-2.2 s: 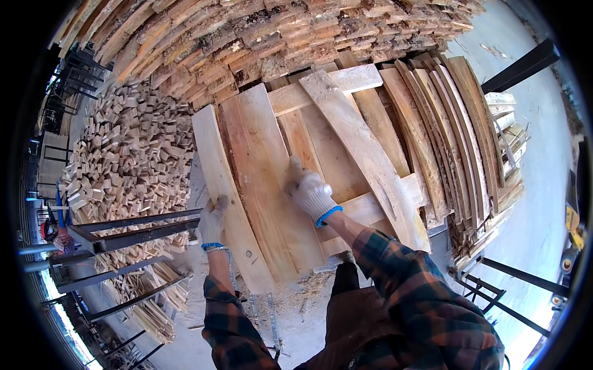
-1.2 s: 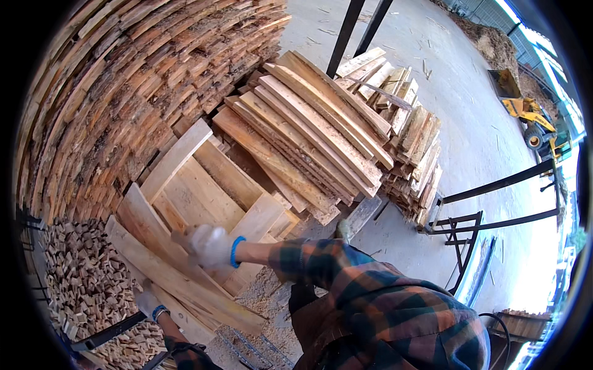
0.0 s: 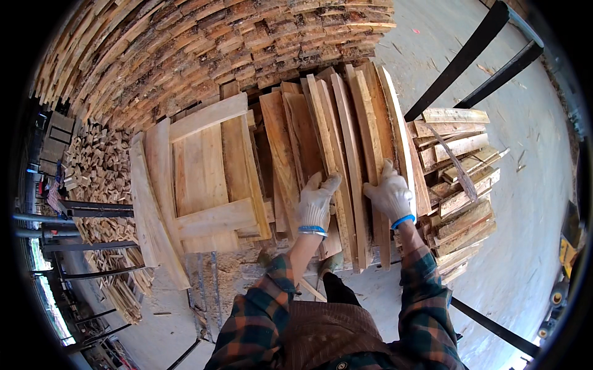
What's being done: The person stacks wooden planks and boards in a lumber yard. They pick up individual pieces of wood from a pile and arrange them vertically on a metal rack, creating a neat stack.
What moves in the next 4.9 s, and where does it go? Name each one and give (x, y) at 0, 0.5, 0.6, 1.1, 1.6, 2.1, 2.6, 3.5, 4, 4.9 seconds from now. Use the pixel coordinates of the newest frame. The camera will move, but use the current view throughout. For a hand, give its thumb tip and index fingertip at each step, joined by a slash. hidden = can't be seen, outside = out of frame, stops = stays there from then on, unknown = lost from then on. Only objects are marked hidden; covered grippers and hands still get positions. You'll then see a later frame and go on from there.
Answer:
bundle of rough planks: (347, 162) (351, 168) (348, 176) (347, 201) (255, 190) (224, 178) (236, 182) (218, 183) (224, 175) (209, 186)
left hand: (335, 174)/(315, 173) (344, 180)/(320, 171) (350, 174)/(318, 169) (324, 197)/(330, 197) (225, 218)/(238, 199) (193, 188)/(186, 191) (180, 185)/(159, 175) (173, 199)/(149, 186) (172, 203)/(149, 188) (149, 202)/(134, 186)
right hand: (365, 185)/(386, 162) (360, 189)/(383, 157) (356, 184)/(373, 155) (376, 208)/(372, 195) (276, 181)/(271, 174) (241, 154)/(260, 147) (246, 161)/(260, 156) (215, 176)/(239, 142) (249, 139)/(249, 129) (201, 167)/(224, 138)

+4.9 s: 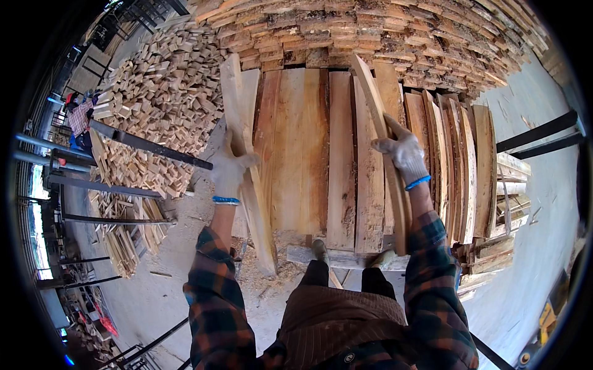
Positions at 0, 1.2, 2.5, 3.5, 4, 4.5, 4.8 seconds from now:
pale plank with dark stained end: (243, 166) (238, 160) (453, 221) (397, 210) (300, 281) (312, 251) (298, 259)
light tan plank: (389, 148) (364, 143) (442, 178) (471, 171) (475, 151) (391, 145) (326, 150)
pale plank with round knot: hidden hidden hidden (441, 161) (462, 181) (378, 165) (316, 157)
left hand: (253, 157)/(228, 131) (246, 148)/(219, 132) (455, 167)/(446, 162) (381, 198)/(379, 182) (273, 274)/(274, 261) (283, 244)/(280, 237) (271, 258)/(277, 243)
right hand: (373, 141)/(386, 120) (374, 172)/(375, 145) (474, 206)/(474, 184) (424, 209)/(440, 177) (474, 202)/(476, 174) (440, 202)/(413, 151) (367, 158)/(344, 128)

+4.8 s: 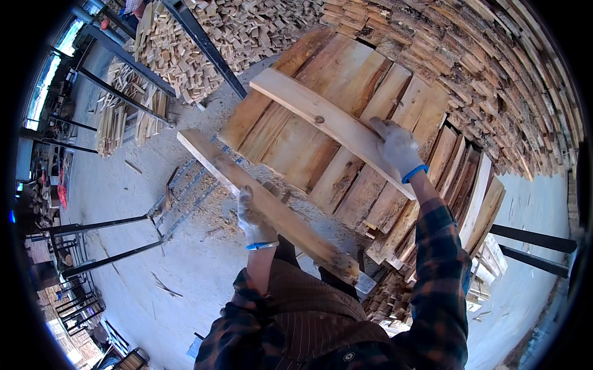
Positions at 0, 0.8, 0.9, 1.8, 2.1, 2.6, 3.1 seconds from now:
pale plank with dark stained end: (267, 205) (271, 181) (301, 172) (292, 163) (298, 168) (291, 166) (290, 165)
light tan plank: (347, 125) hidden hidden hidden hidden (326, 119) (326, 119)
pale plank with round knot: (335, 125) (341, 132) (341, 132) (333, 123) (345, 107) (362, 68) (371, 67)
left hand: (242, 190)/(255, 182) (242, 174)/(258, 166) (250, 180)/(253, 172) (300, 149)/(297, 128) (318, 156)/(315, 132) (316, 163)/(317, 140) (316, 164)/(319, 142)
right hand: (380, 151)/(374, 114) (300, 230)/(297, 186) (314, 207)/(313, 169) (335, 155)/(345, 112) (344, 138)/(358, 99) (363, 86)/(377, 69) (368, 84)/(371, 62)

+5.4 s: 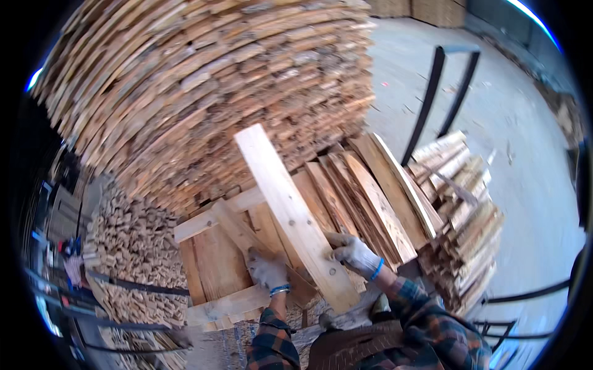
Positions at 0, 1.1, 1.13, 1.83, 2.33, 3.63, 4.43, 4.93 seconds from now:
light tan plank: (259, 252) (302, 226) (313, 219) (353, 202) (355, 200) hidden hidden hidden
whitish plank with small knots: (295, 217) (454, 173) stops
bundle of smooth planks: hidden (383, 186) (383, 186) (376, 184) (377, 188) (371, 189) (374, 207) (313, 224)
left hand: (280, 254)/(250, 251) (327, 224)/(300, 214) (339, 217)/(311, 210) (358, 203)/(339, 211) (376, 198)/(354, 205) (354, 205)/(345, 203) (359, 213)/(365, 212) (293, 230)/(303, 219)
right hand: (329, 256)/(316, 239) (417, 176)/(422, 165) (412, 174)/(417, 165) (388, 173)/(392, 170) (396, 168)/(400, 171) (380, 188)/(384, 176) (384, 207)/(392, 195) (336, 216)/(334, 200)

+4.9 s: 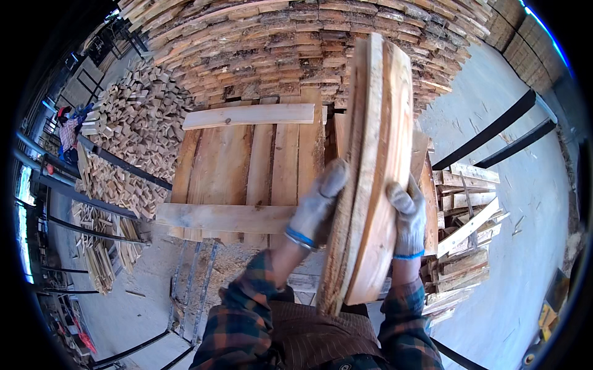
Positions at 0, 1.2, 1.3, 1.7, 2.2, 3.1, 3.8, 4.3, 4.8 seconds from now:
bundle of smooth planks: (371, 176) (262, 171) (257, 168) (245, 171) (252, 174) (234, 163) (228, 164) stops
smooth yellowish plank: hidden (373, 198) (373, 198) (373, 198) (373, 198) (373, 198) (373, 198) (370, 207) (295, 170)
dark bark-covered plank: hidden (385, 197) (385, 197) (385, 197) (385, 197) (385, 197) (406, 203) (402, 199) (327, 175)
left hand: (342, 168)/(349, 166) (230, 178)/(208, 157) (217, 177)/(196, 153) (213, 172)/(194, 159) (206, 169)/(197, 164) (180, 165)/(177, 166) (347, 246)/(332, 216) (359, 258)/(349, 245) (274, 205)/(257, 183)
right hand: (390, 184)/(389, 168) (305, 178)/(330, 147) (304, 177)/(329, 147) (263, 180)/(284, 150) (300, 165)/(307, 150) (266, 165)/(278, 148) (388, 213)/(421, 198) (394, 206)/(395, 203) (334, 168)/(341, 157)

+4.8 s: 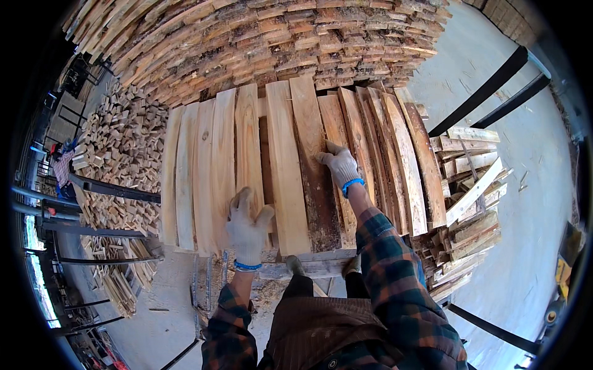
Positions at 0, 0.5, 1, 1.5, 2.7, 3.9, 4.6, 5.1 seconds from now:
bundle of smooth planks: (213, 171) (225, 173) (216, 172) (212, 166) stops
dark bark-covered plank: (315, 165) (306, 157) (306, 148) (305, 153) stops
bunch of reddish-brown planks: hidden hidden (386, 163) (386, 163) (389, 164) (390, 176) (284, 250) (234, 224)
left hand: (267, 206)/(246, 187) (165, 194)/(158, 197) (167, 191)/(164, 198) (201, 189)/(187, 178) (396, 210)/(391, 217) (402, 222)/(378, 221) (276, 258)/(283, 243) (207, 239)/(212, 246)
right hand: (323, 154)/(329, 141) (304, 151)/(315, 134) (313, 144)/(319, 127) (392, 179)/(414, 158) (407, 178)/(404, 168) (399, 186)/(406, 170) (328, 283)/(310, 230) (272, 234)/(246, 202)

